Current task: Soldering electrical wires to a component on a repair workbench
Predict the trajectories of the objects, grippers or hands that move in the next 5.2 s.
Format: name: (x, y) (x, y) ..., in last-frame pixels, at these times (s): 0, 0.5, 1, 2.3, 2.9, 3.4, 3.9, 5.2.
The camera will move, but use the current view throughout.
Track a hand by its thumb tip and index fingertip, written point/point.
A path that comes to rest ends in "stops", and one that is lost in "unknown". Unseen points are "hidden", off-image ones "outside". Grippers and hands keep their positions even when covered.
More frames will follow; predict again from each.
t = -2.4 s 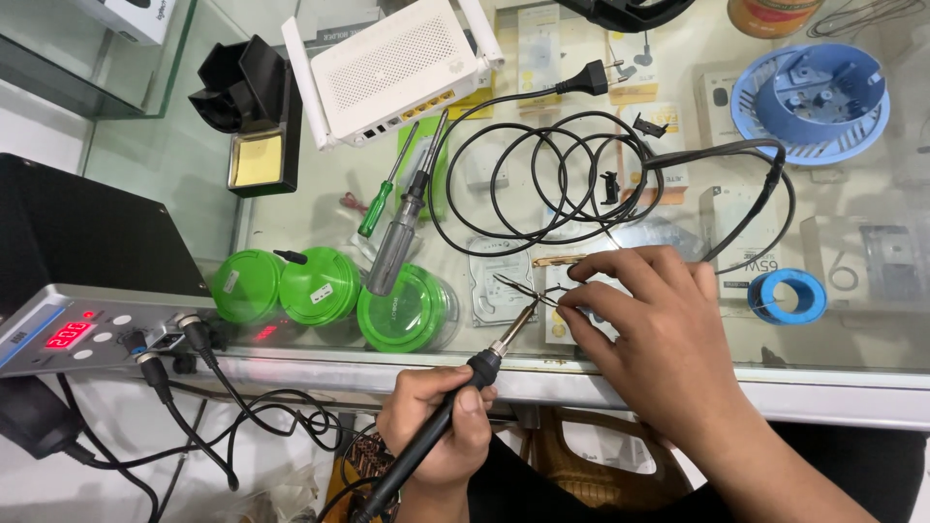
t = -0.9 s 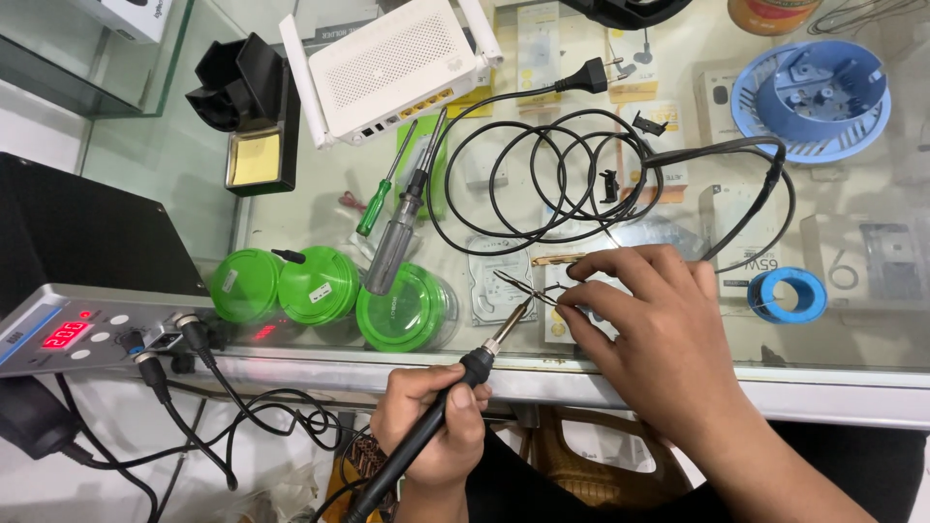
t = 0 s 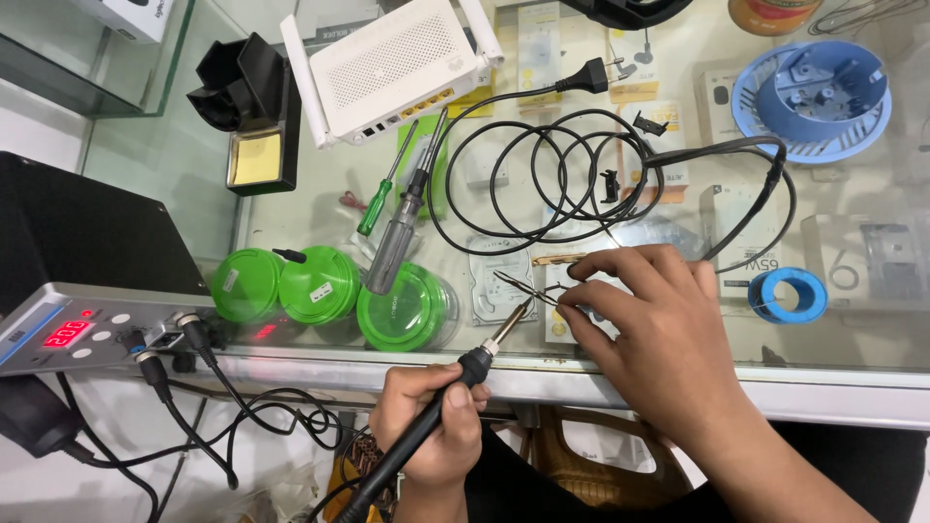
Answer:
black soldering iron: (429, 417) (431, 416) (378, 399) (391, 388) (386, 388) (388, 388) (392, 386) (427, 398)
left hand: (455, 383)/(451, 372) (459, 380)/(454, 368) (393, 371)/(396, 359) (394, 371)/(403, 365) (400, 360)/(408, 354) (406, 359)/(410, 351) (407, 361)/(410, 355) (447, 376)/(444, 364)
right hand: (563, 303)/(576, 307) (563, 303)/(574, 308) (564, 312)/(572, 314) (791, 260)/(755, 232) (766, 345)/(751, 274) (542, 309)/(571, 261) (543, 300)/(553, 275) (553, 301)/(551, 277)

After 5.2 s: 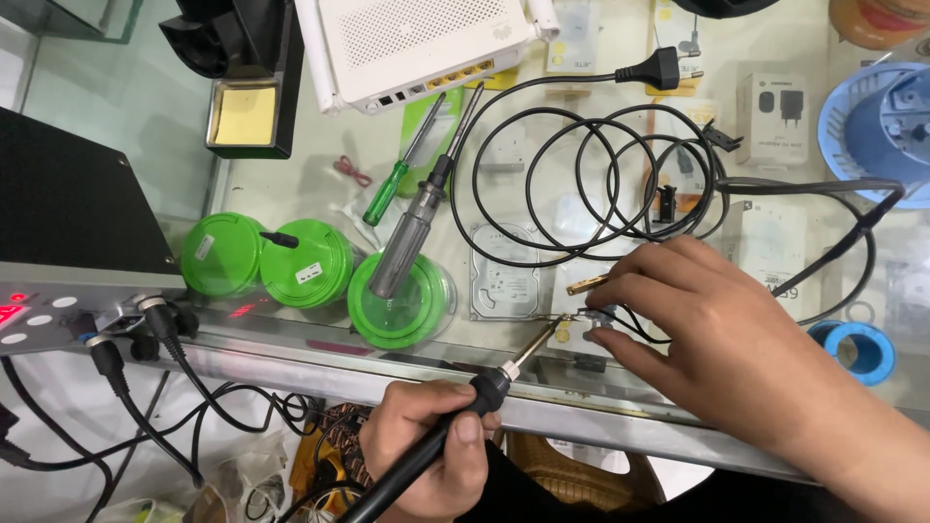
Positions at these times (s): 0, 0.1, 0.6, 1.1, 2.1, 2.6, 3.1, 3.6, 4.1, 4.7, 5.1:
black soldering iron: (440, 436) (442, 435) (446, 434) (449, 434) (430, 438) (383, 426) (401, 417) (395, 422) (421, 430) (427, 431) (431, 432)
blue solder wire spool: (852, 352) (852, 352) (852, 352) (852, 352) (852, 352) (852, 352) (852, 352) (857, 351) (747, 327) hidden hidden
left hand: (466, 415)/(460, 394) (470, 414)/(463, 392) (475, 417)/(466, 394) (478, 418)/(470, 394) (451, 423)/(451, 398) (408, 395)/(410, 378) (420, 393)/(418, 376) (430, 388)/(432, 377) (463, 401)/(461, 382) stops
right hand: (593, 335)/(592, 306) (592, 332)/(594, 309) (592, 322)/(602, 319) (591, 320)/(600, 318) (588, 321)/(595, 314) (610, 322)/(604, 300) (903, 426)/(928, 371) (827, 380)/(819, 366) (682, 344)/(675, 335) (620, 306)/(612, 292) (610, 304)/(607, 292)

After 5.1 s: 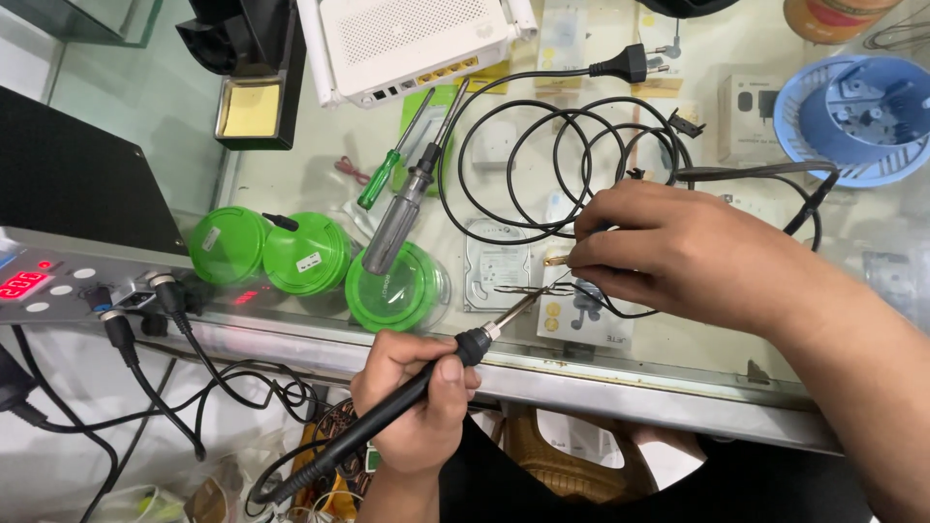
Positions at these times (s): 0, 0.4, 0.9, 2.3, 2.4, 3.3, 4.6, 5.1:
black soldering iron: (416, 388) (414, 388) (416, 387) (417, 386) (417, 386) (418, 386) (452, 418) (457, 410)
left hand: (451, 357)/(447, 351) (447, 358)/(443, 351) (450, 358)/(443, 351) (452, 358)/(448, 349) (451, 357)/(446, 349) (451, 357)/(447, 349) (478, 398)/(466, 388) (481, 394)/(473, 383)

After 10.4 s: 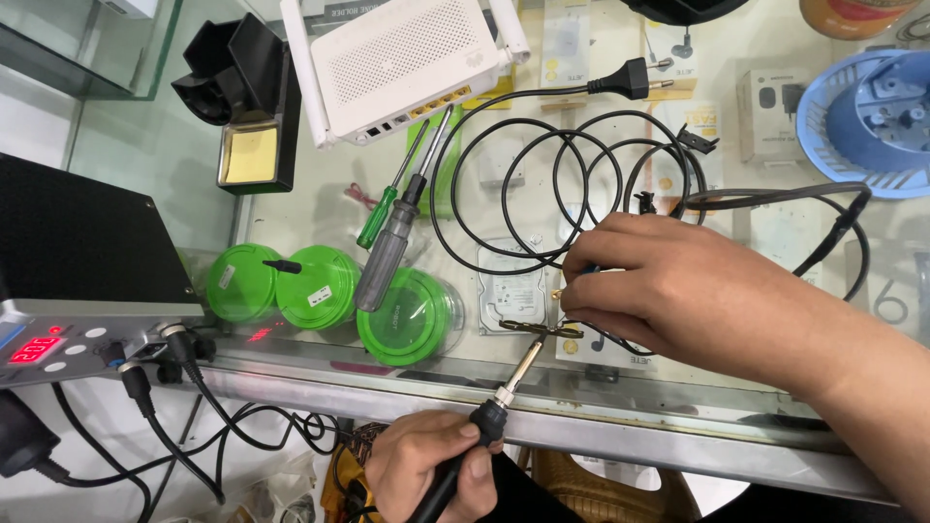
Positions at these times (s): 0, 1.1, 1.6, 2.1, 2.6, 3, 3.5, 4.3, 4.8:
right hand: (574, 313)/(573, 308) (575, 315)/(572, 309) (574, 316)/(570, 308) (574, 316)/(570, 311) (574, 317)/(570, 312) (575, 318)/(572, 315) (574, 318)/(570, 315) (577, 317)/(573, 307) (811, 405)/(775, 374)

